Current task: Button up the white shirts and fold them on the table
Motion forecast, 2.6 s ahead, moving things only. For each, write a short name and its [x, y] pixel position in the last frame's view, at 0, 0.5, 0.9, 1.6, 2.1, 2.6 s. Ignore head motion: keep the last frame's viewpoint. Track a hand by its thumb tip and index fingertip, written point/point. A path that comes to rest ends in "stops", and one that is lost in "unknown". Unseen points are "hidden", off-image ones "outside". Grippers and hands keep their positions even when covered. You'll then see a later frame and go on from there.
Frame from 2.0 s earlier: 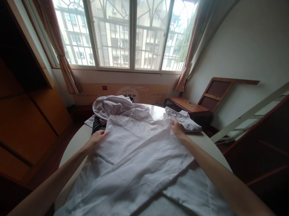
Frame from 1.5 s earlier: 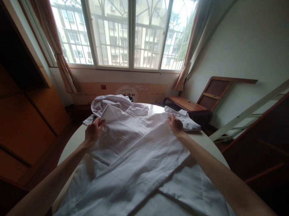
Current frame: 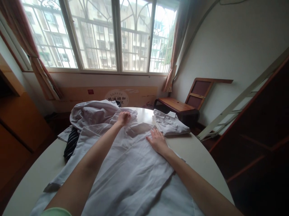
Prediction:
large white long-sleeved shirt: [122, 174] [120, 179] [123, 186] stops
left hand: [130, 116]/[129, 117] [144, 132]/[144, 127] [144, 132]/[143, 128] [162, 133]/[158, 127] [157, 139]/[155, 132] [151, 162]/[147, 150]
right hand: [147, 137]/[151, 131] [146, 138]/[149, 131] [155, 156]/[155, 144] [161, 165]/[161, 150] stops

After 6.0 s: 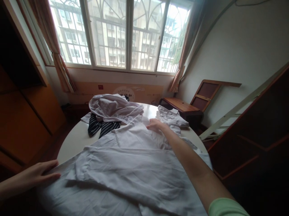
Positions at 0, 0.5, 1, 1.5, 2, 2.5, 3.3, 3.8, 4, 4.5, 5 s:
large white long-sleeved shirt: [131, 171] [139, 174] [134, 155] [136, 153] [134, 147] stops
right hand: [146, 128]/[149, 125] [171, 130]/[172, 130] [181, 125]/[183, 125] [174, 121]/[175, 117] [143, 133]/[143, 128] [144, 133]/[143, 128] [137, 123]/[138, 120] [146, 121]/[149, 117] [150, 122]/[152, 117] [160, 122]/[164, 118] [161, 122]/[164, 118]

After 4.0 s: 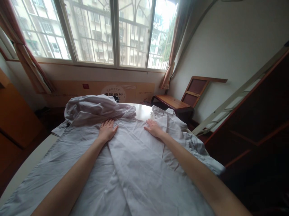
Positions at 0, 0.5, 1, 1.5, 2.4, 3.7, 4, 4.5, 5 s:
large white long-sleeved shirt: [126, 159] [126, 159] [126, 159] [125, 162] [124, 188] [126, 195] [126, 194] [124, 196] [124, 196]
left hand: [117, 126]/[113, 120] [116, 125]/[113, 120] [92, 122]/[86, 118] [89, 122]/[90, 121] [126, 207]/[129, 179] [124, 200]/[125, 170] [125, 200]/[124, 169] [124, 200]/[124, 170] [137, 205]/[134, 177]
right hand: [144, 126]/[146, 120] [155, 125]/[160, 120] [156, 125]/[159, 120] [159, 123]/[160, 121] outside/[140, 193] outside outside outside outside

